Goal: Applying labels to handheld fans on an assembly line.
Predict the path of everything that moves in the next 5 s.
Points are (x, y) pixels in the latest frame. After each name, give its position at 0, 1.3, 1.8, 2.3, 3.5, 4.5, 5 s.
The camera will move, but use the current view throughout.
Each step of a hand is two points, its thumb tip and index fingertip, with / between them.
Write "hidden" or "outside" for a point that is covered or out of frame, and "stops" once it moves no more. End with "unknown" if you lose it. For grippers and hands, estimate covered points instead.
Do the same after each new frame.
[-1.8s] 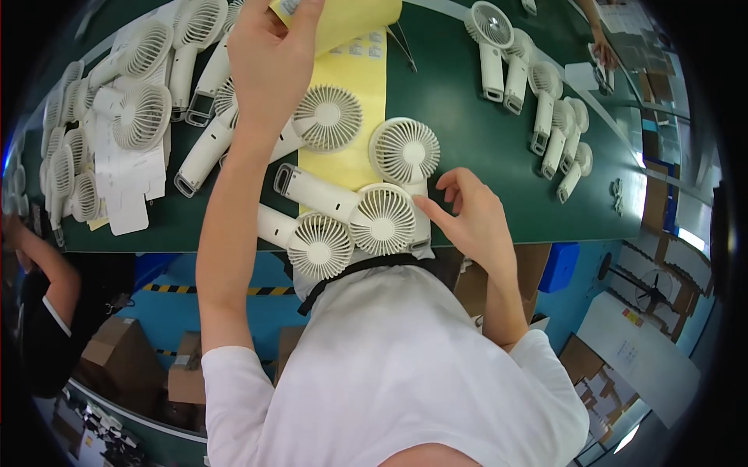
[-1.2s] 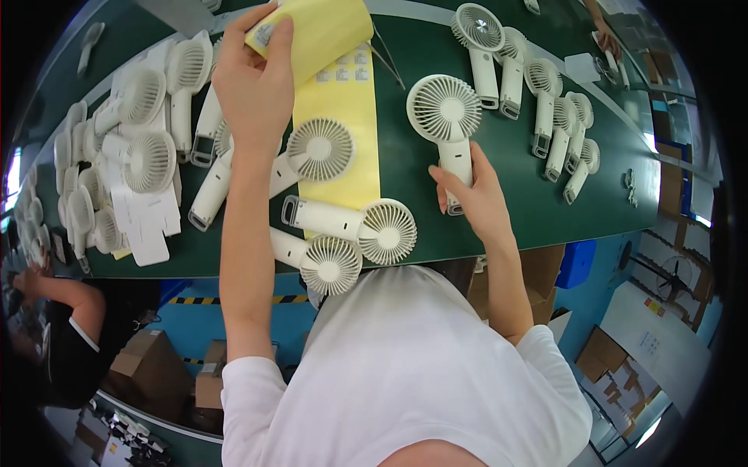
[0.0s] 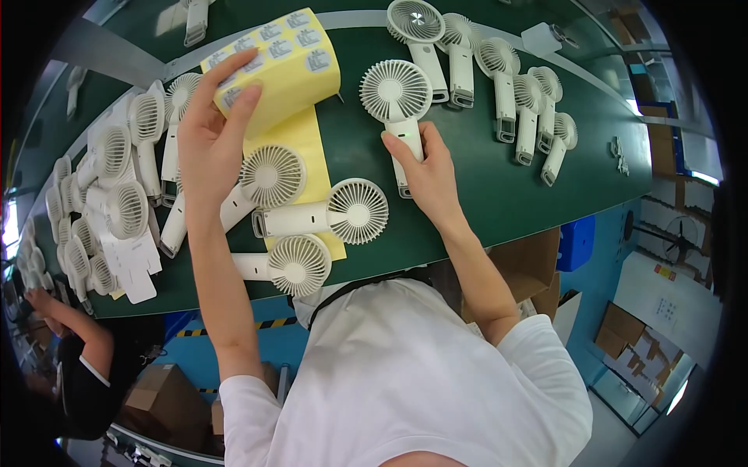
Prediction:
yellow label sheet: (278, 70) (272, 91) (270, 88) (271, 92) (221, 63) (230, 76) (260, 69)
white handheld fan: (400, 114) (382, 127) (382, 127) (382, 127) outside outside outside
white handheld fan: (196, 18) (196, 18) (196, 18) (196, 18) (196, 18) (399, 57) (397, 94)
left hand: (255, 88)/(250, 57) (243, 86)/(249, 75) (241, 86)/(244, 75) (240, 88)/(244, 76) (199, 82)/(201, 70) (199, 80)/(199, 71) (238, 84)/(238, 58)
right hand: (385, 136)/(395, 139) (380, 89)/(381, 81) (388, 97)/(388, 92) (388, 100)/(387, 90) outside (387, 94)/(391, 82) (396, 120)/(390, 110)

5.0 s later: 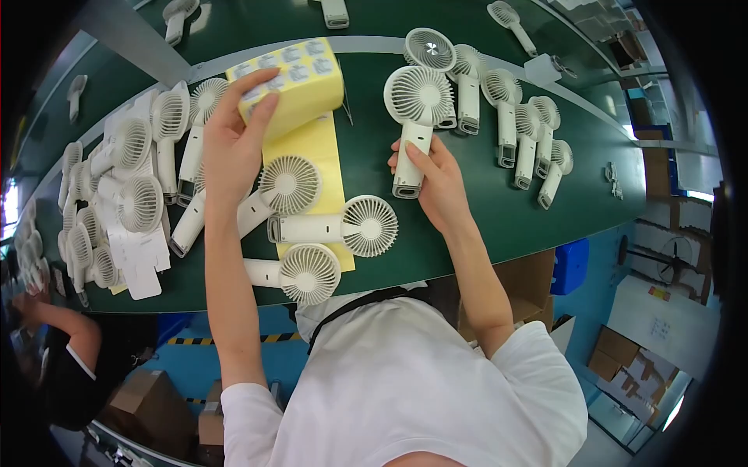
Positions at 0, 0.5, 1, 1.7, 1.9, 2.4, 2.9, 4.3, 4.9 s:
yellow label sheet: (292, 84) (311, 97) (326, 107) (317, 111) (315, 109) (309, 107) (310, 107) (297, 88) (295, 88)
white handheld fan: (416, 120) (412, 130) (402, 138) stops
white handheld fan: (178, 18) (178, 18) (178, 18) hidden hidden hidden hidden outside (438, 86)
left hand: (271, 96)/(271, 71) (296, 111)/(296, 78) (307, 120)/(308, 94) (310, 126)/(308, 105) (299, 118)/(296, 97) (293, 116)/(289, 93) (295, 115)/(290, 95) (284, 103)/(273, 83) (277, 98)/(268, 77)
right hand: (409, 144)/(403, 134) (405, 155)/(403, 145) (397, 131)/(413, 113) (329, 129)/(323, 115) (397, 97)/(396, 91) (400, 116)/(398, 113) (400, 118)/(396, 107) outside (424, 122)/(416, 101)

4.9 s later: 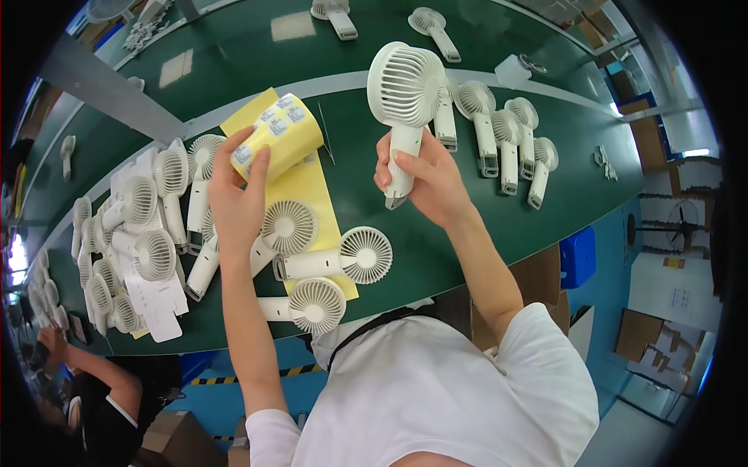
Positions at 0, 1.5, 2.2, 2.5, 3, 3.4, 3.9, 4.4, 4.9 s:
yellow label sheet: (280, 137) (301, 163) (297, 164) (295, 153) (268, 135) (271, 135) (270, 136) (274, 139) (269, 128)
white handheld fan: (404, 117) hidden hidden (348, 170) (379, 169) (378, 169) (378, 169) (378, 169) (363, 150)
left hand: (266, 148)/(255, 129) (298, 170)/(294, 143) (301, 173)/(296, 137) (283, 152)/(271, 129) (253, 144)/(239, 122) stops
right hand: (398, 151)/(390, 133) (301, 168)/(295, 149) (301, 169)/(293, 152) (351, 177)/(358, 140) (390, 196)/(415, 154) (396, 141)/(399, 137) (385, 139)/(387, 135) (382, 142)/(385, 137) (352, 149)/(363, 96)

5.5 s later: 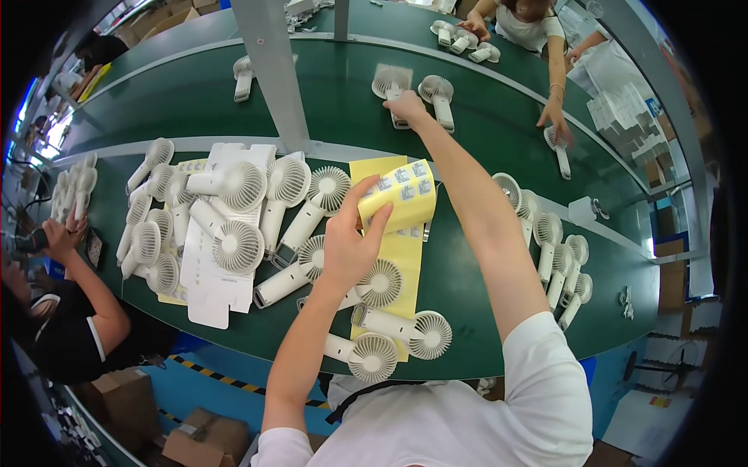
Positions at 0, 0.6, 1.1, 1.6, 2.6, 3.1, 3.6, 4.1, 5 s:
yellow label sheet: (400, 196) (389, 197) (396, 209) (413, 232) (390, 220) stops
white handheld fan: (394, 91) (480, 190) (486, 250) (447, 265) stops
left hand: (382, 210)/(371, 182) (377, 210)/(366, 179) (377, 208)/(376, 181) (402, 238)/(402, 211) (380, 215)/(376, 200) (378, 214)/(374, 200) (380, 215)/(377, 201) stops
right hand: (375, 100)/(392, 101) (456, 203)/(454, 195) (467, 267)/(460, 253) (453, 262)/(467, 256) (453, 240)/(455, 236) (453, 240)/(454, 236) (447, 239)/(449, 219) (457, 235)/(456, 220) (452, 240)/(457, 236)

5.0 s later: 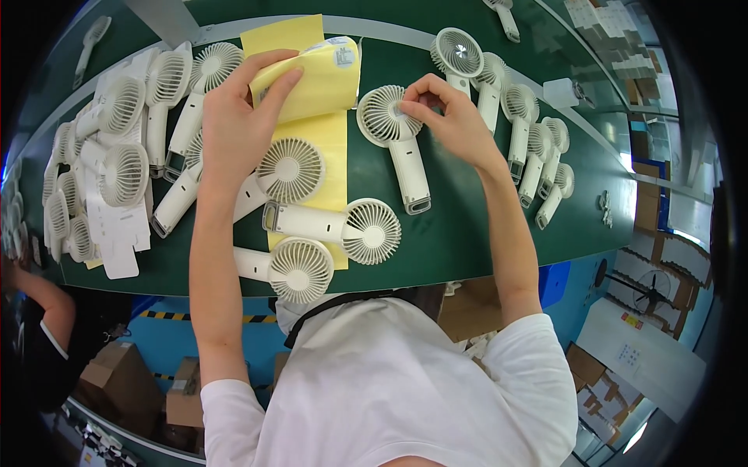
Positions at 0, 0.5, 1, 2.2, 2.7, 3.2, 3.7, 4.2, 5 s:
yellow label sheet: (310, 79) (309, 80) (310, 82) (285, 54) (264, 48) (302, 66) (327, 63) (346, 85) (331, 100)
white handheld fan: (399, 140) (399, 140) (399, 140) outside outside outside hidden hidden hidden
white handheld fan: outside outside outside outside outside (437, 61) (448, 127) (398, 133) (398, 133)
left hand: (296, 74)/(293, 59) (294, 77)/(292, 60) (295, 76)/(292, 59) (261, 61)/(251, 44) (242, 54)/(237, 38) (272, 58)/(270, 40) (299, 76)/(290, 44) (316, 91)/(316, 68) (303, 81)/(309, 69)

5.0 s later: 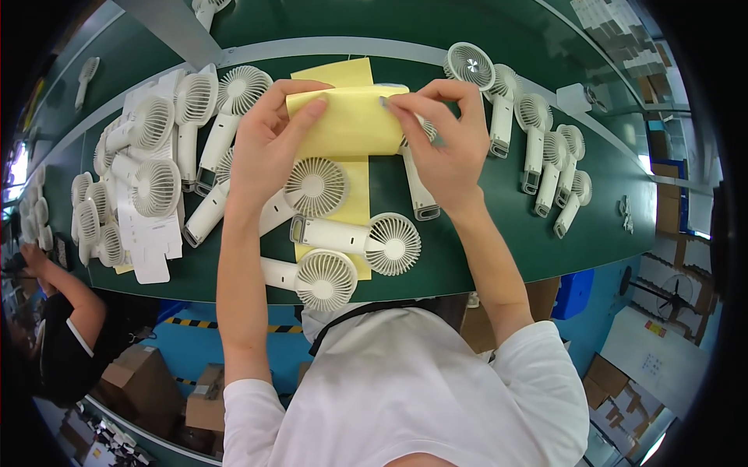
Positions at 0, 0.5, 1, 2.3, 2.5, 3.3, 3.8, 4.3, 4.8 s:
yellow label sheet: (348, 120) (321, 101) (321, 101) (310, 79) (294, 80) (300, 75) (333, 84) (330, 74) (340, 88)
white handheld fan: (417, 158) (417, 158) (417, 158) outside outside outside outside hidden hidden
white handheld fan: (208, 9) (208, 9) (208, 9) (208, 9) (208, 9) (455, 83) (424, 117) (436, 142) (436, 145)
left hand: (321, 104)/(326, 92) (295, 88)/(294, 77) (293, 88)/(292, 78) (284, 82)/(281, 67) (279, 82)/(277, 64) (266, 76)/(267, 61) (317, 94)/(300, 60) (305, 94)/(288, 52) (314, 97)/(305, 63)
right hand: (397, 110)/(402, 94) (419, 119)/(419, 115) (415, 118)/(415, 114) outside outside (420, 102)/(418, 101) (418, 120)/(422, 115) (428, 154)/(415, 147) (424, 159)/(410, 154)

